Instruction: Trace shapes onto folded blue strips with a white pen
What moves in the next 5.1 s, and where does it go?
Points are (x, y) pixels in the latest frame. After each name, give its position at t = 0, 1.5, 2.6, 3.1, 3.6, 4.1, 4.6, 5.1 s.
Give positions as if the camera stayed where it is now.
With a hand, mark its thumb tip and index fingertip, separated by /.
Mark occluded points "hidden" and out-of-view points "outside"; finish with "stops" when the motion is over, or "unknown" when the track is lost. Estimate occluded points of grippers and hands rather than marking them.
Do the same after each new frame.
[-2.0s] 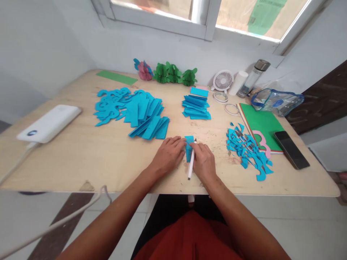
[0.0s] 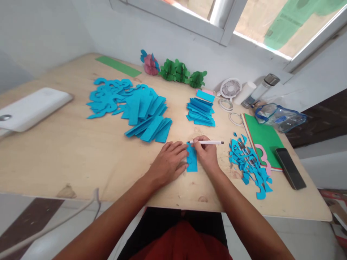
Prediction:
white pen: (207, 142) (207, 144) (209, 148) (210, 149) (212, 153) (213, 156) (212, 159) (212, 159)
right hand: (194, 141)/(193, 142) (195, 143)/(193, 145) (197, 146)/(195, 148) (198, 148)/(196, 149) (200, 151)/(198, 152) (201, 154)/(199, 156) (200, 156)/(198, 158) (199, 157)/(198, 158)

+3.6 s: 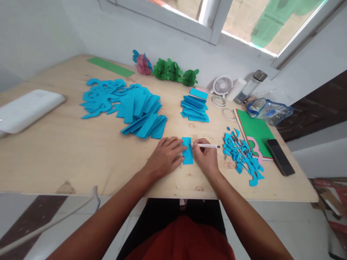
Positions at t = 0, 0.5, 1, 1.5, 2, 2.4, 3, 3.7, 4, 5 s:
white pen: (206, 146) (207, 148) (206, 151) (206, 150) (207, 151) (209, 154) (211, 158) (210, 162) (210, 163) (208, 168)
right hand: (194, 144)/(193, 146) (195, 147)/(194, 149) (194, 149)/(193, 151) (194, 150)/(193, 151) (194, 151)/(193, 153) (197, 152)/(196, 155) (198, 156)/(196, 157) (198, 158)/(196, 161) (198, 160)/(196, 163) (194, 165)/(192, 167)

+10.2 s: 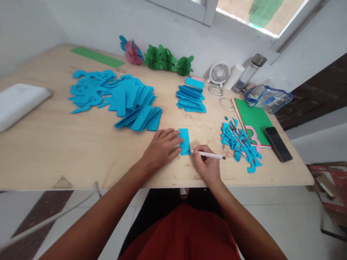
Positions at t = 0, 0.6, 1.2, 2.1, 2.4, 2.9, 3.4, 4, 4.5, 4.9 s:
white pen: (208, 155) (209, 154) (208, 155) (210, 156) (199, 160) (197, 163) (197, 163) (206, 149) (199, 146) (198, 147)
right hand: (195, 151)/(193, 154) (196, 151)/(194, 154) (195, 152)/(193, 155) (197, 150)/(192, 148) (190, 153)/(185, 147) (188, 154)/(183, 147) (189, 154)/(184, 147) (192, 145)/(188, 143) (185, 143)/(185, 144) (185, 143)/(183, 145)

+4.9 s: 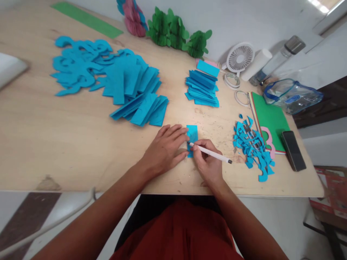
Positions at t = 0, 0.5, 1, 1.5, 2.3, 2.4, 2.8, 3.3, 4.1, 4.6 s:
right hand: (196, 147)/(193, 148) (195, 147)/(193, 148) (196, 147)/(193, 148) (197, 148)/(195, 148) (200, 148)/(198, 149) (199, 148)/(198, 149) (200, 149)/(198, 150) (201, 149)/(199, 151) stops

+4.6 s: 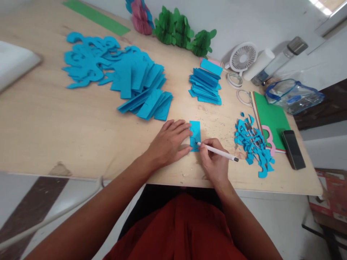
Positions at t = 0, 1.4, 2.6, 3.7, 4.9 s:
white pen: (218, 151) (215, 151) (215, 150) (219, 150) (207, 159)
right hand: (203, 145)/(201, 147) (198, 146)/(198, 148) (199, 146)/(198, 148) (203, 145)/(201, 148) (200, 148)/(195, 140)

